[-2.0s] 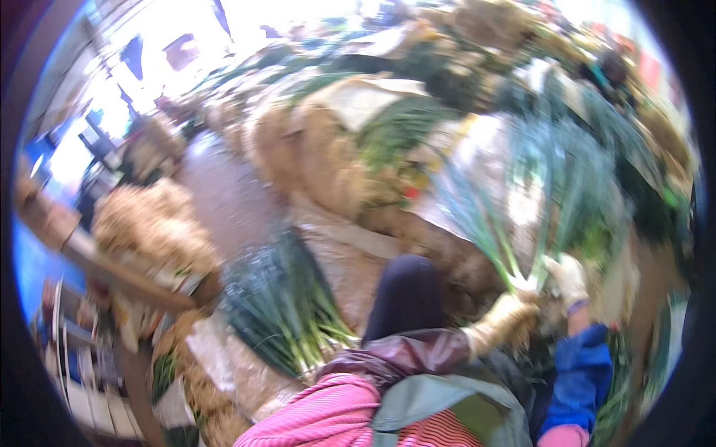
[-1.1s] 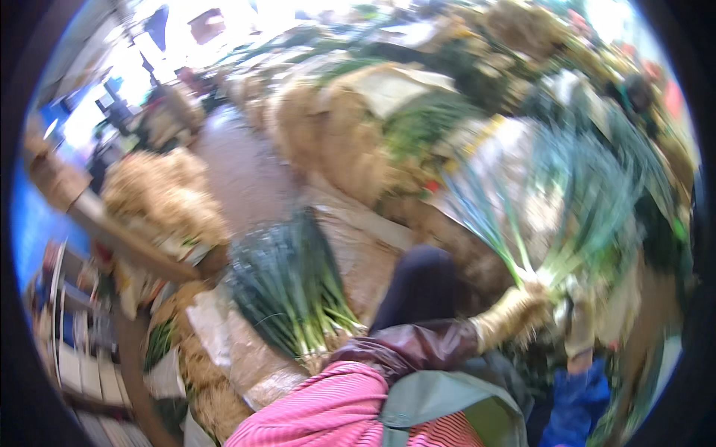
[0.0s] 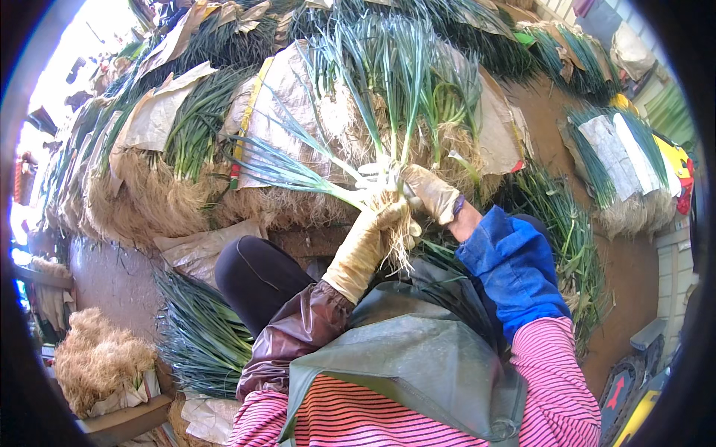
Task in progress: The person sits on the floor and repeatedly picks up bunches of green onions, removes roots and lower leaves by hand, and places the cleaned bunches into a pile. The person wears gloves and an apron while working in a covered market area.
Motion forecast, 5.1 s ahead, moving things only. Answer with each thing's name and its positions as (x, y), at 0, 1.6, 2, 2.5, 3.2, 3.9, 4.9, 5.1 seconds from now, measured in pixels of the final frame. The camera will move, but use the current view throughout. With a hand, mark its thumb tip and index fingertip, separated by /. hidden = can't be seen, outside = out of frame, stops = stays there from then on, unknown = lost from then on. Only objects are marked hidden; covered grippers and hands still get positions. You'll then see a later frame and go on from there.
large bunch of green onions: (378, 156) (387, 131) (360, 150) (334, 142) (326, 217) (229, 357) hidden hidden
left hand: (400, 207)/(406, 198) (390, 164)/(403, 167) (389, 187)/(392, 177) (347, 168)/(365, 153) (309, 316)/(326, 283) (229, 357)/(229, 355) (169, 250)/(166, 227) (316, 152)/(316, 135)
right hand: (391, 165)/(368, 172) (374, 202)/(372, 206) (354, 236)/(357, 242) (355, 245)/(341, 241) (435, 97)/(429, 83) (549, 85)/(536, 76) (435, 108)/(450, 118) (417, 121)/(432, 122)

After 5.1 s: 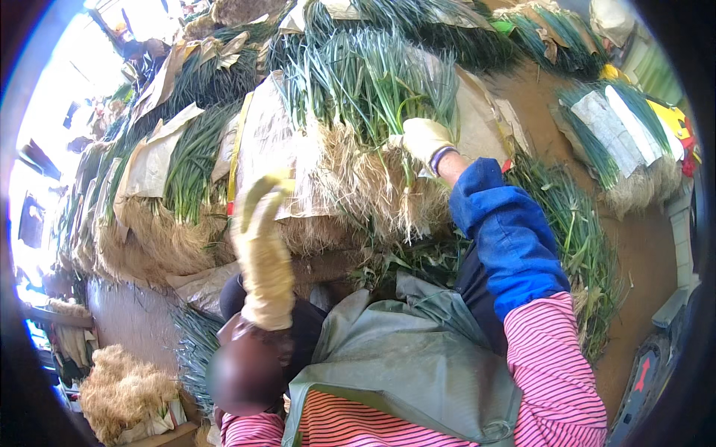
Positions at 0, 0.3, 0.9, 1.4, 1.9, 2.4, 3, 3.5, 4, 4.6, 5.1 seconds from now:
small bunch of green onions: (401, 140) (397, 143) (396, 154) (387, 168) (368, 174) (361, 185) (382, 167) (374, 172) (342, 178) (320, 174) (284, 162)
left hand: (278, 199)/(278, 182) (362, 179)/(370, 176) (381, 180)/(394, 179) (389, 203)/(399, 207) (348, 199)/(360, 200) (361, 184)/(376, 191) (381, 199)/(401, 209) (388, 182)/(396, 189) (371, 186)/(377, 188) (343, 186)/(360, 189) (308, 172)/(331, 168)
right hand: (392, 139)/(410, 136) (388, 127)/(394, 135) (379, 150)/(380, 145) (389, 171)/(381, 174) (366, 222)/(367, 210) (383, 238)/(391, 240) (407, 179)/(395, 171) (383, 196)/(385, 203) (544, 204)/(522, 197) (458, 148)/(464, 157) (348, 121)/(361, 122)

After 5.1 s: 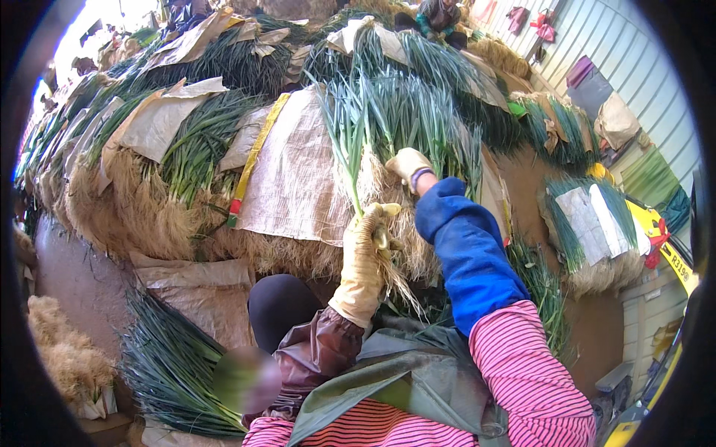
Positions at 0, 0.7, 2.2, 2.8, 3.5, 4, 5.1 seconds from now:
small bunch of green onions: (354, 188) (357, 211) (357, 225) (352, 210) (367, 209) (387, 214) (384, 220)
thin green onion: hidden (396, 201) (546, 308) hidden hidden hidden hidden
left hand: (375, 206)/(394, 210) (391, 225)/(396, 226) (391, 241)/(401, 236) (387, 232)/(398, 228) (400, 221)/(408, 222) (403, 230)/(414, 230) (401, 246)/(406, 249)
right hand: (389, 164)/(398, 169) (405, 210)/(401, 218) (543, 326)/(547, 328) (397, 177)/(412, 185) (439, 219)/(430, 214) (456, 208)/(451, 214) (416, 194)/(413, 192)

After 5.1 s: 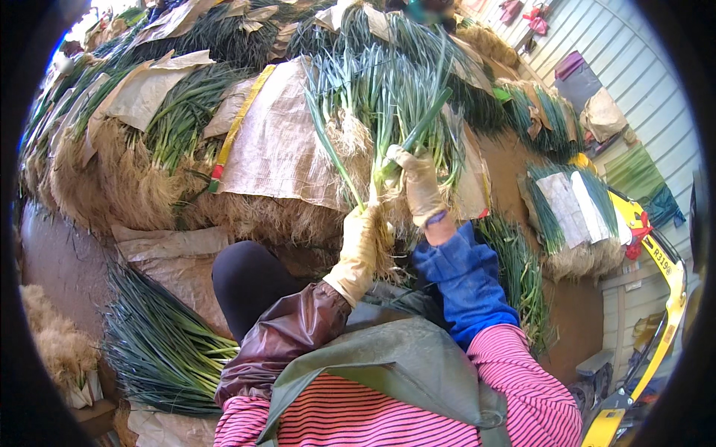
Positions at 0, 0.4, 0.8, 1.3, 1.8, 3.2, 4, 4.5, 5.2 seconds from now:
small bunch of green onions: (365, 179) (365, 181) (362, 183) (359, 188) (366, 195) (396, 180) (371, 183) (371, 195) (374, 194)
left hand: (380, 204)/(386, 208) (374, 197)/(389, 200) (366, 205)/(394, 213) (353, 205)/(368, 218) (380, 221)/(381, 227) (393, 203)/(407, 218) (389, 228)/(395, 226) (379, 224)/(382, 224) (388, 220)/(390, 221)
right hand: (396, 153)/(394, 152) (427, 165)/(414, 168) (376, 170)/(361, 174) (388, 206)/(376, 215) (384, 181)/(385, 191) (506, 230)/(505, 244) (400, 192)/(400, 192) (392, 192)/(383, 198) (405, 174)/(396, 179)

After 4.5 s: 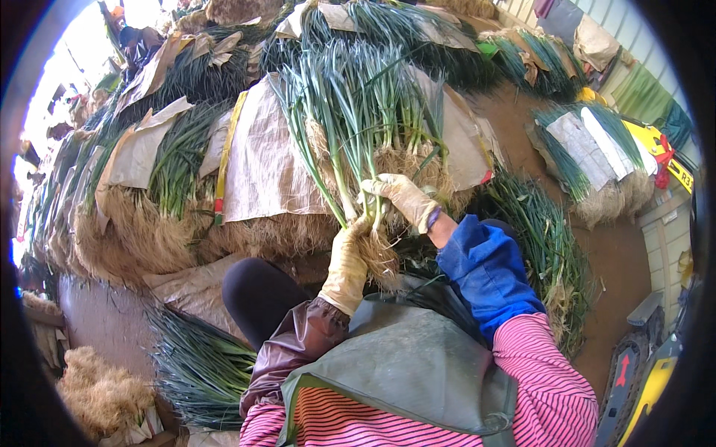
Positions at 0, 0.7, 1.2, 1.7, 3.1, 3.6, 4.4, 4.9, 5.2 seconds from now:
small bunch of green onions: (351, 192) (350, 191) (349, 190) (347, 193) (359, 192) (353, 188) (340, 182) (353, 170) (363, 187)
left hand: (365, 219)/(370, 217) (369, 213)/(375, 213) (371, 217)/(376, 215) (364, 221)/(374, 215) (364, 218)/(377, 215) (378, 222)/(378, 217) (367, 205)/(368, 207) (363, 197)/(377, 202) (386, 214)/(393, 217)
right hand: (370, 184)/(365, 192) (379, 162)/(374, 168) (400, 136)/(389, 147) (351, 168)/(353, 174) (387, 187)/(376, 194) (385, 187)/(383, 190) (398, 219)/(396, 231) (534, 175)/(527, 178) (431, 190)/(422, 193)

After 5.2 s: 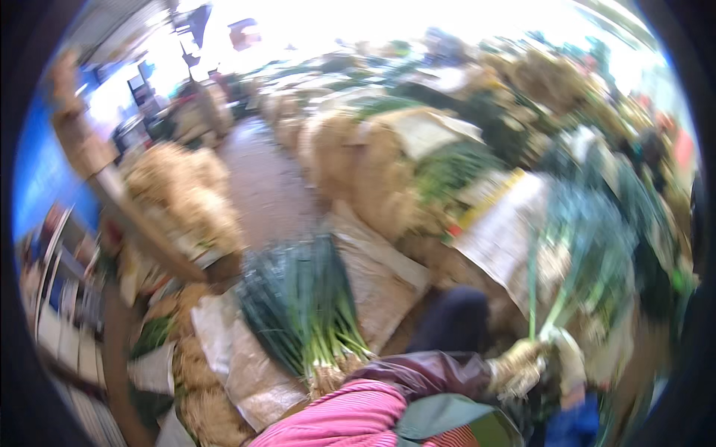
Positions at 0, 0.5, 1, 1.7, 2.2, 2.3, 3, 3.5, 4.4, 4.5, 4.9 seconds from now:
small bunch of green onions: (550, 313) (548, 314) (558, 293) (544, 310) (545, 305) (540, 306) (545, 302) (549, 314) (553, 307) (547, 309) (548, 304)
left hand: (546, 342)/(547, 348) (537, 351)/(541, 363) (552, 329)/(550, 335) (540, 333)/(546, 340) (533, 331)/(538, 337) (527, 328)/(535, 333) (542, 322)/(546, 327) (538, 337)/(543, 346) (543, 334)/(550, 337) (538, 334)/(545, 336) (541, 325)/(550, 333)
right hand: (581, 350)/(574, 348) (550, 303)/(546, 313) (594, 330)/(594, 334) (563, 308)/(554, 315) (554, 321)/(558, 324) (537, 333)/(541, 333) (536, 368)/(539, 364) (587, 286)/(577, 297) (606, 293)/(598, 299) (632, 308)/(621, 305) (618, 319)/(600, 320)

